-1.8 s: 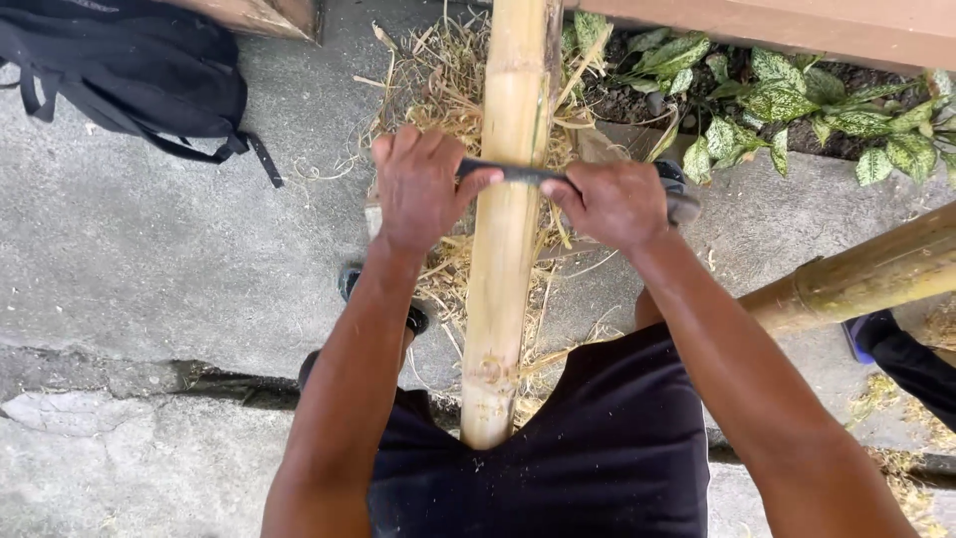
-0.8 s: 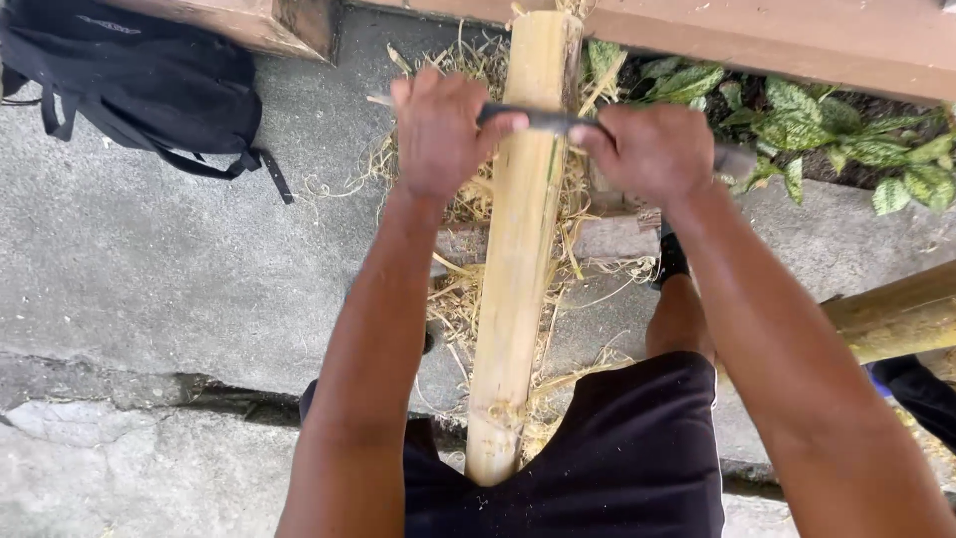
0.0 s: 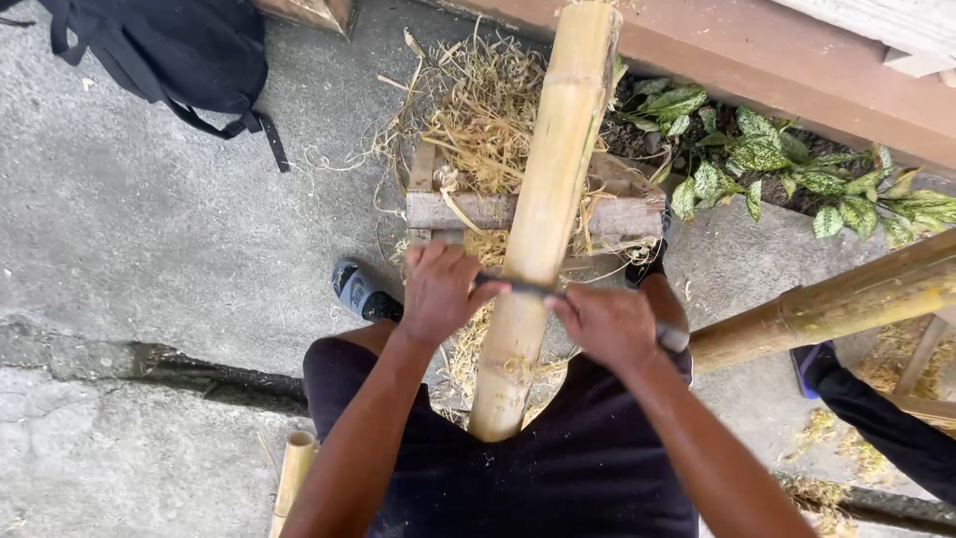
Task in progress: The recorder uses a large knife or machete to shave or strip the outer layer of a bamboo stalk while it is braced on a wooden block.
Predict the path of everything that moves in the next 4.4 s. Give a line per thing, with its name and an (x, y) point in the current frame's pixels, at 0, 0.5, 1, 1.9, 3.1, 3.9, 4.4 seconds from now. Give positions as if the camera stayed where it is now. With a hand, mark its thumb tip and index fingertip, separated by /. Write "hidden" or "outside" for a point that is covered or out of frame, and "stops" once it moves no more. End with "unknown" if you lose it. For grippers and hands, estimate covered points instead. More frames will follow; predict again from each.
long steel machete: (538, 290) (570, 180) (580, 147) (546, 242) (511, 372) (568, 189) (528, 353)
left hand: (510, 292)/(474, 275) (546, 183)/(507, 177) (549, 146)/(509, 136) (520, 246)/(485, 234) (492, 366)/(454, 351) (544, 186)/(499, 173) (502, 350)/(465, 338)
right hand: (546, 303)/(577, 313) (586, 196)/(617, 209) (584, 153)/(622, 170) (558, 257)/(595, 272) (530, 373)/(560, 378) (576, 197)/(615, 212) (541, 358)/(575, 363)

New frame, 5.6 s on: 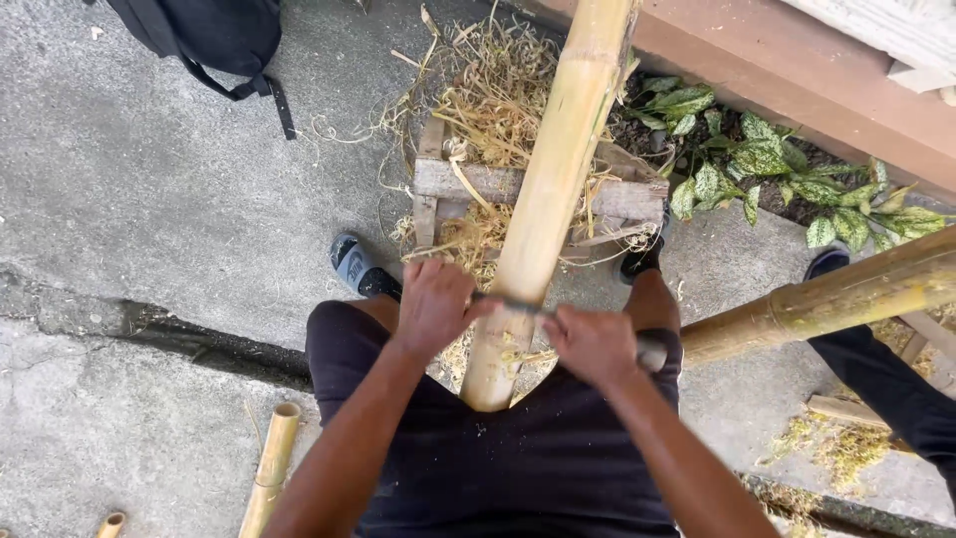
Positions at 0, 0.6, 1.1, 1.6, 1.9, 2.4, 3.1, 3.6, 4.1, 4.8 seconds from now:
long steel machete: (526, 308) (609, 101) (569, 206) (546, 258) (570, 127) (523, 258) (569, 149) (578, 145) (539, 256) (564, 189)
left hand: (504, 305)/(469, 293) (595, 98)/(557, 80) (554, 203)/(513, 191) (519, 258)/(484, 250) (538, 131)/(505, 126) (493, 262)/(457, 256) (535, 157)/(498, 148) (548, 147)/(511, 138) (507, 260)/(469, 253) (536, 195)/(496, 185)
right hand: (541, 317)/(569, 328) (620, 114)/(648, 138) (581, 218)/(610, 241) (558, 272)/(592, 283) (576, 139)/(619, 154) (534, 270)/(563, 276) (573, 165)/(601, 174) (584, 160)/(616, 169) (542, 271)/(571, 280) (571, 205)/(603, 217)

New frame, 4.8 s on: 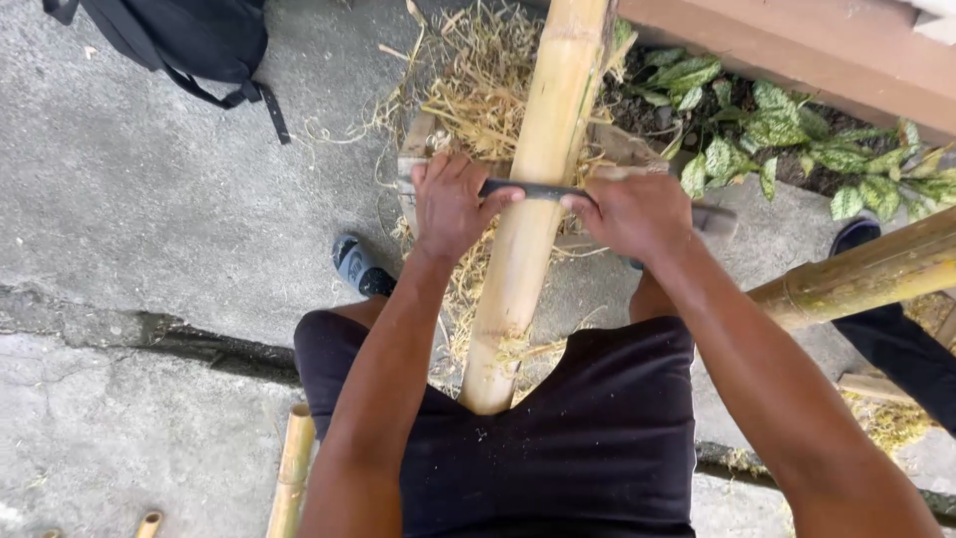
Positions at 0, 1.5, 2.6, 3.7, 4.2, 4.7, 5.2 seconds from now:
long steel machete: (553, 193) (522, 354) (527, 249) (522, 268) (531, 216) (552, 202) (521, 270)
left hand: (522, 203)/(482, 194) (489, 354)/(456, 343) (504, 206)/(502, 207) (504, 214)/(500, 210) (521, 186)/(516, 172) (536, 150)/(531, 149) (499, 224)/(499, 228)
right hand: (561, 210)/(598, 218) (536, 358)/(560, 363) (580, 285)/(592, 299) (565, 310)/(571, 318) (573, 275)/(576, 282) (590, 257)/(590, 269) (576, 307)/(580, 311)

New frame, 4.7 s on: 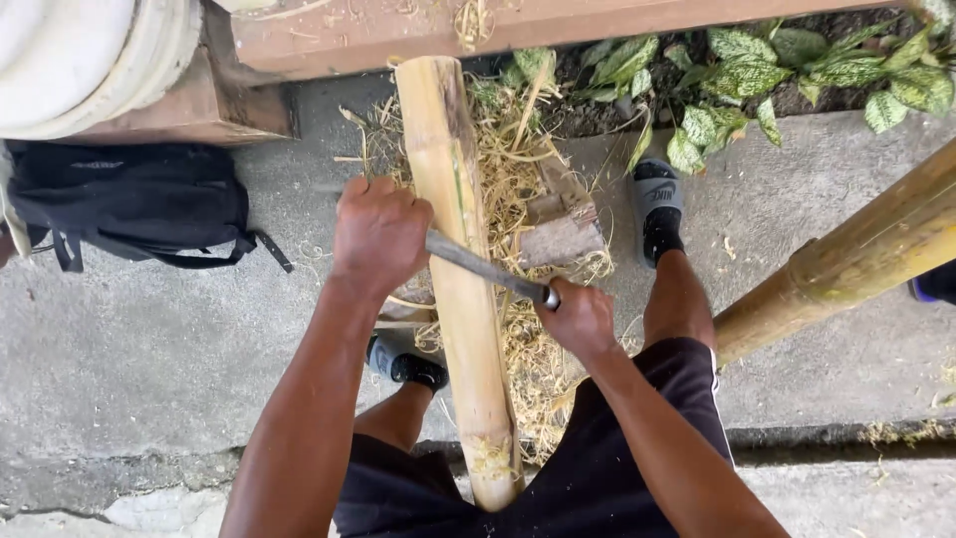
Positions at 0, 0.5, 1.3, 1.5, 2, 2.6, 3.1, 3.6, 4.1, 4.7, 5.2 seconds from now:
long steel machete: (472, 262) (467, 341) (464, 273) (466, 301) (460, 265) (471, 270) (510, 256) (632, 259) (525, 358) (504, 422) (507, 424)
left hand: (419, 231)/(412, 235) (412, 317)/(411, 324) (405, 255)/(400, 249) (410, 279)/(402, 267) (401, 243)/(394, 241) (415, 254)/(397, 265) (459, 342)/(451, 293) (428, 370)/(376, 343) (467, 410)/(435, 365) (457, 423)/(419, 422) (471, 434)/(436, 430)
right hand: (548, 290)/(554, 301) (554, 344)/(560, 347) (551, 287)/(562, 295) (550, 318)/(557, 329) (547, 282)/(558, 288) (552, 289)/(563, 290) (589, 322)/(603, 324) (678, 350)/(703, 354) (578, 403)/(596, 393) (522, 424)/(554, 419) (531, 428)/(563, 426)

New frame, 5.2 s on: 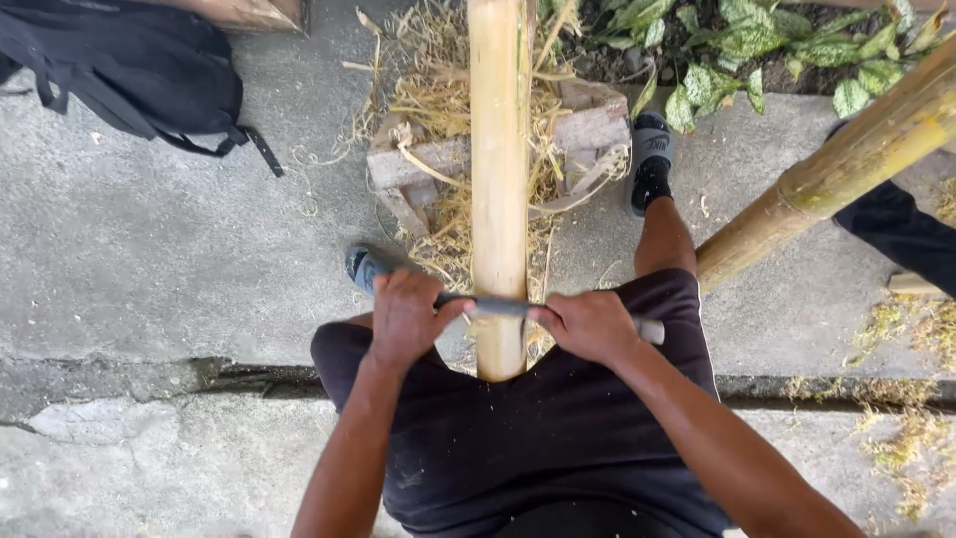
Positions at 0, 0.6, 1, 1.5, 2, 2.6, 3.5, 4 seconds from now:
long steel machete: (508, 308) (515, 323) (504, 284) (508, 288) (516, 324) (507, 303) (484, 278) (490, 304)
left hand: (473, 313)/(438, 309) (478, 315)/(442, 307) (460, 284)/(425, 278) (467, 296)/(433, 290) (480, 328)/(444, 325) (466, 306)/(430, 300) (452, 289)/(415, 280) (457, 310)/(422, 302)
right hand: (530, 312)/(557, 317) (535, 323)/(566, 326) (519, 284)/(550, 287) (526, 299)/(557, 304) (536, 331)/(568, 334) (525, 308)/(556, 313) (508, 296)/(540, 301) (516, 314)/(545, 317)

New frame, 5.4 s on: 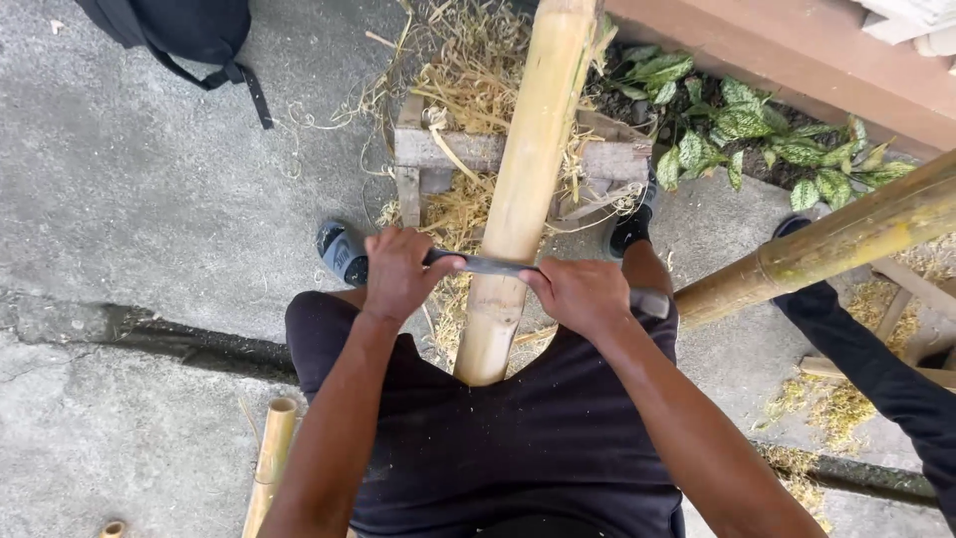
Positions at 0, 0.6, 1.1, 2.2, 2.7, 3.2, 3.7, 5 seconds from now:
long steel machete: (508, 267) (523, 316) (540, 314) (533, 191) (536, 196) (518, 187) (512, 157) (574, 21)
left hand: (468, 275)/(434, 270) (487, 309)/(451, 298) (505, 308)/(471, 291) (501, 174)/(474, 172) (493, 168)/(484, 158) (494, 177)/(472, 157) (467, 148)/(449, 127) (532, 8)/outside
right hand: (526, 277)/(556, 287) (542, 322)/(569, 331) (555, 326)/(580, 337) (586, 224)/(598, 222) (603, 207)/(610, 207) (577, 229)/(578, 240) (574, 211)/(583, 214) (619, 74)/(626, 87)

